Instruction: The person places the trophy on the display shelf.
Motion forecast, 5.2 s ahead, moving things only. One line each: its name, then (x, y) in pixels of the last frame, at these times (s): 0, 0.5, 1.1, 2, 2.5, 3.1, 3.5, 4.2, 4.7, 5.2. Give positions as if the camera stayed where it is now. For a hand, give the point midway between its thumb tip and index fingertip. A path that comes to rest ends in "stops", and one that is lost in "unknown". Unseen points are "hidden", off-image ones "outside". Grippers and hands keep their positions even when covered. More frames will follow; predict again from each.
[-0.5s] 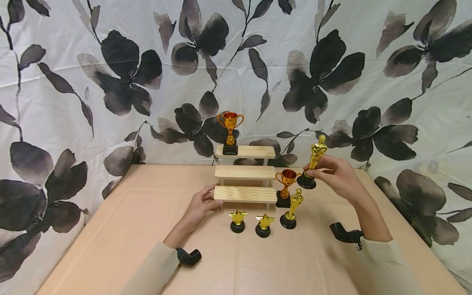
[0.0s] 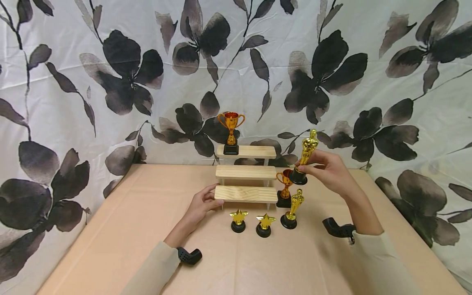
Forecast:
gold figure statuette trophy: (305, 157) (296, 154) (285, 148) (268, 147) (260, 146) (253, 143) (251, 142) (245, 143) (242, 144) (239, 144)
right hand: (304, 166) (295, 164) (287, 160) (269, 157) (261, 156) (256, 153) (254, 152) (248, 152) (244, 154) (242, 153)

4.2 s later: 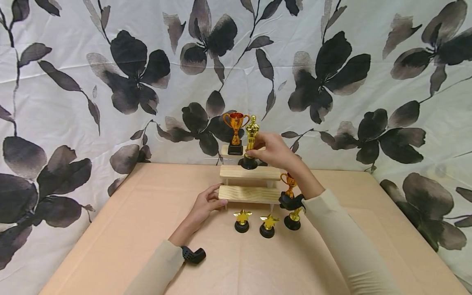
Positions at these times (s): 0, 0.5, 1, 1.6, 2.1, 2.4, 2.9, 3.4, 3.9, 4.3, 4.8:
gold figure statuette trophy: (251, 142) (248, 143) (245, 143) (240, 142) (238, 143) (238, 143) (236, 146) (236, 149) stops
right hand: (253, 151) (249, 153) (247, 152) (243, 151) (241, 152) (241, 153) (240, 155) (238, 157) stops

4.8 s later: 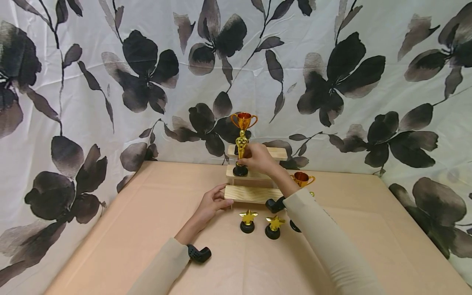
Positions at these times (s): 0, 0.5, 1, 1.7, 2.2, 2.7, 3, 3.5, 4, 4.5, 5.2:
right hand: (244, 160) (245, 161) (245, 161) (245, 162) (245, 162) (245, 161) (244, 160) (253, 154) (263, 156) (270, 165) (303, 164)

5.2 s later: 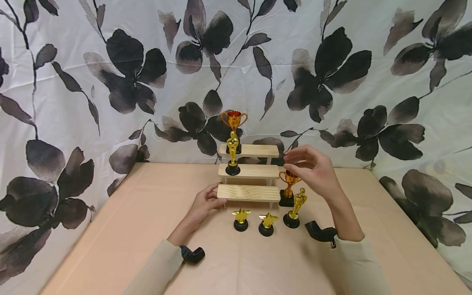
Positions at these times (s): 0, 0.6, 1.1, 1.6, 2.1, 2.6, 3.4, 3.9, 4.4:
right hand: (293, 161) (305, 161) (308, 162) (303, 168) (296, 182) (292, 190) (290, 193) stops

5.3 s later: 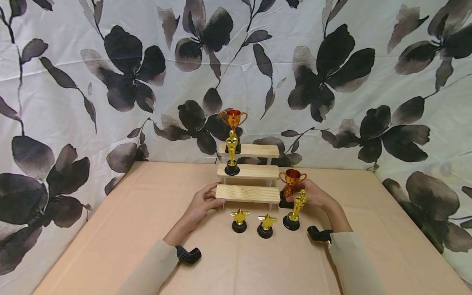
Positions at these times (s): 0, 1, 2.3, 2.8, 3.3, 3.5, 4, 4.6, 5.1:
orange-gold cup trophy: (290, 187) (290, 184) (293, 180) (294, 178) (294, 176) (295, 175) (295, 174) stops
right hand: (291, 195) (292, 194) (295, 190) (296, 189) (297, 186) (297, 185) (297, 184) stops

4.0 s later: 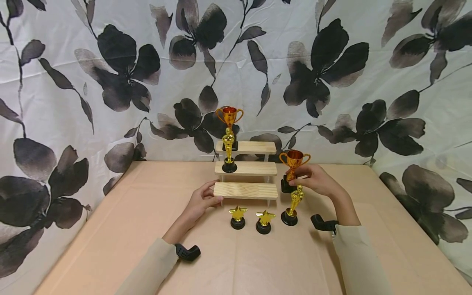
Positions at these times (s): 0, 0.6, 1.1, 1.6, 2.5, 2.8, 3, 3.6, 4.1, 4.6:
orange-gold cup trophy: (292, 170) (291, 169) (292, 167) (293, 165) (294, 164) (295, 164) (294, 163) (294, 161) (290, 155) (288, 147)
right hand: (294, 180) (294, 179) (295, 177) (297, 175) (296, 174) (295, 174) (296, 174) (294, 172) (291, 167) (288, 157)

